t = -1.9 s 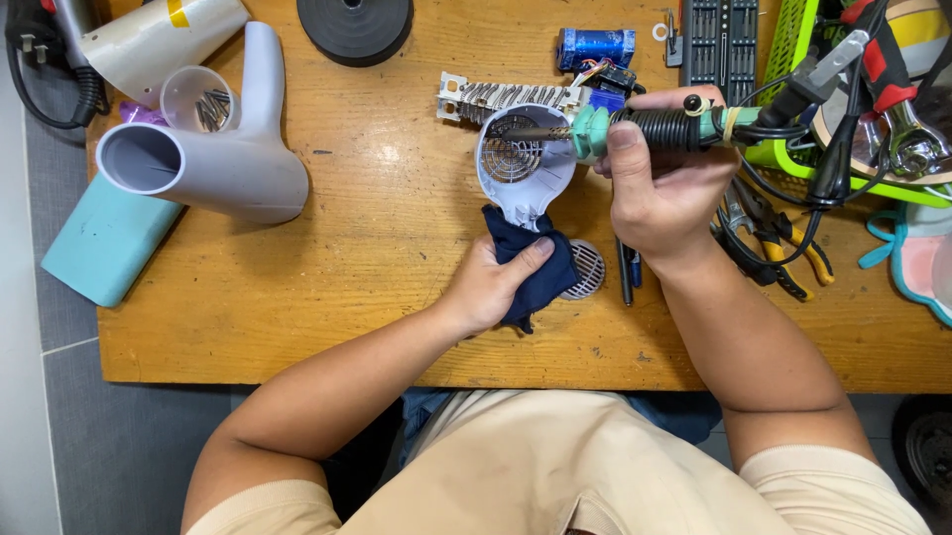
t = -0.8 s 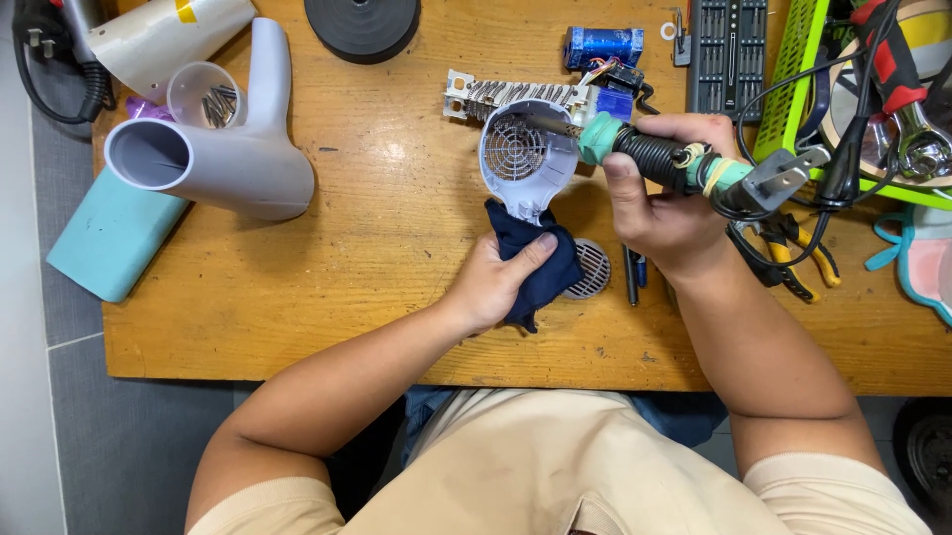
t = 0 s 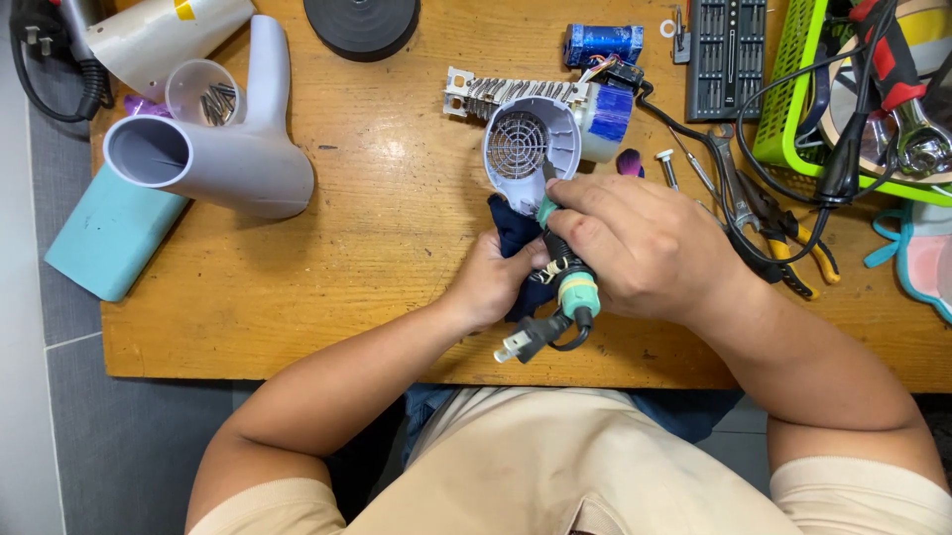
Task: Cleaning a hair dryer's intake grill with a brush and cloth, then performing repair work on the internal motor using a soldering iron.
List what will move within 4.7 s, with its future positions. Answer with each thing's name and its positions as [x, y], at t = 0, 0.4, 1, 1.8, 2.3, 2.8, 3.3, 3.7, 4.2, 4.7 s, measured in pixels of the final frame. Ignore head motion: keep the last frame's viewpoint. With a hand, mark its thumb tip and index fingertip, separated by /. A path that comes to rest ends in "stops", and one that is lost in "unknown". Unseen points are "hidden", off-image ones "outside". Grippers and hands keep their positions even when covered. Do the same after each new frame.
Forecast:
green and black soldering iron: [562, 253] [494, 243] [612, 110] [678, 169] [647, 202] [633, 194] [605, 160] [611, 131] [647, 94] [674, 77]
navy blue cloth: [521, 256] [526, 304] [541, 265] stops
left hand: [552, 239]/[554, 244] [558, 231]/[560, 233] [554, 242]/[553, 256] [556, 243]/[557, 258] [556, 243]/[549, 264] [555, 242]/[557, 254] [555, 241]/[556, 252] [555, 241]/[554, 252] [556, 243]/[544, 266] [559, 245]/[550, 268]
right hand: [562, 235]/[558, 220] [499, 233]/[506, 201] [568, 133]/[580, 94] [631, 183]/[663, 139] [597, 217]/[634, 170] [587, 212]/[615, 165] [559, 180]/[588, 136] [567, 143]/[589, 109] [602, 97]/[622, 75] [629, 74]/[637, 66]

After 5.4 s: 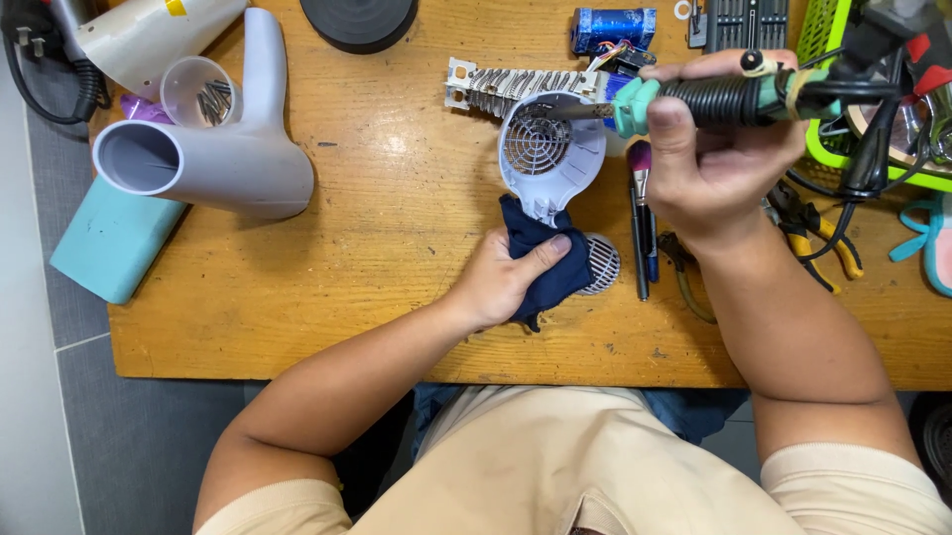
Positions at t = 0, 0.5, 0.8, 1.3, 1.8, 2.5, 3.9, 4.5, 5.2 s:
green and black soldering iron: [707, 101] [701, 148] [682, 173] [681, 164] [688, 132] [680, 136] [634, 169] [654, 150] [650, 152]
left hand: [563, 242]/[557, 262] [561, 240]/[561, 254] [561, 239]/[563, 250] [563, 241]/[561, 256] [562, 239]/[560, 256] [562, 239]/[559, 255] [559, 237]/[566, 239] [559, 237]/[557, 254] [559, 238]/[559, 251]
right hand: [661, 102]/[728, 59] [657, 151]/[694, 116] [631, 176]/[673, 141] [632, 165]/[672, 133] [640, 128]/[680, 100] [632, 137]/[673, 101] [587, 172]/[625, 138] [607, 152]/[650, 113] [601, 154]/[641, 119]

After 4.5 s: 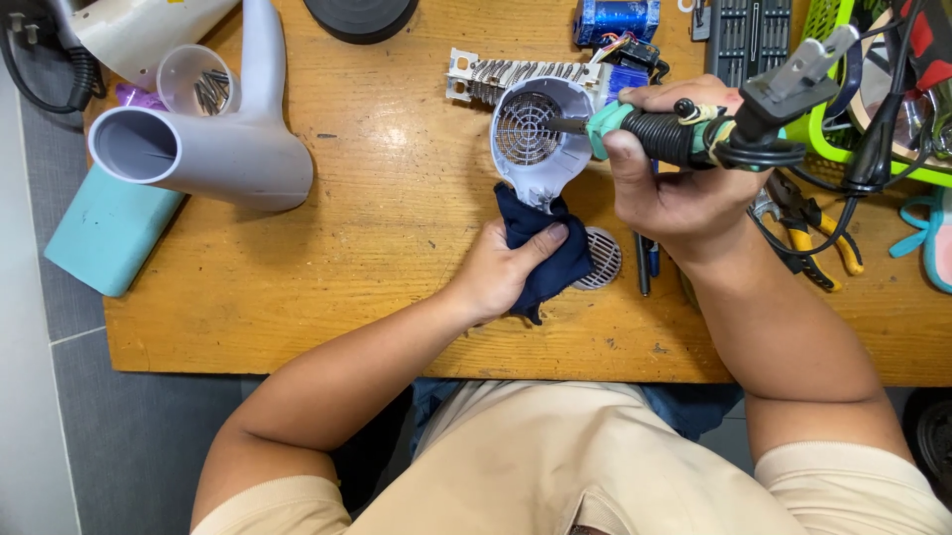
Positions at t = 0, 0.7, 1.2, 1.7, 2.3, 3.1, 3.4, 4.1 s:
green and black soldering iron: [662, 138] [657, 140] [643, 143] [654, 149] [645, 152] [911, 96] [750, 115] [741, 159]
lavender hair dryer rear housing with grill: [540, 137] [540, 137] [543, 134] [540, 137] [540, 136] [531, 129] [525, 103] [553, 85]
navy blue cloth: [549, 257] [549, 257] [549, 256] [551, 256] [549, 256] [538, 251] [526, 236] [555, 250]
left hand: [561, 230]/[559, 247] [561, 231]/[561, 244] [561, 230]/[566, 237] [563, 231]/[566, 239] [562, 232]/[564, 242] [552, 227]/[557, 224] [533, 216]/[538, 227] [539, 233]/[560, 199]
right hand: [613, 141]/[657, 102] [607, 144]/[647, 108] [595, 148]/[629, 115] [605, 151]/[643, 116] [603, 154]/[637, 117] [839, 100]/[888, 56] [782, 117]/[735, 82] [665, 243]/[653, 190]

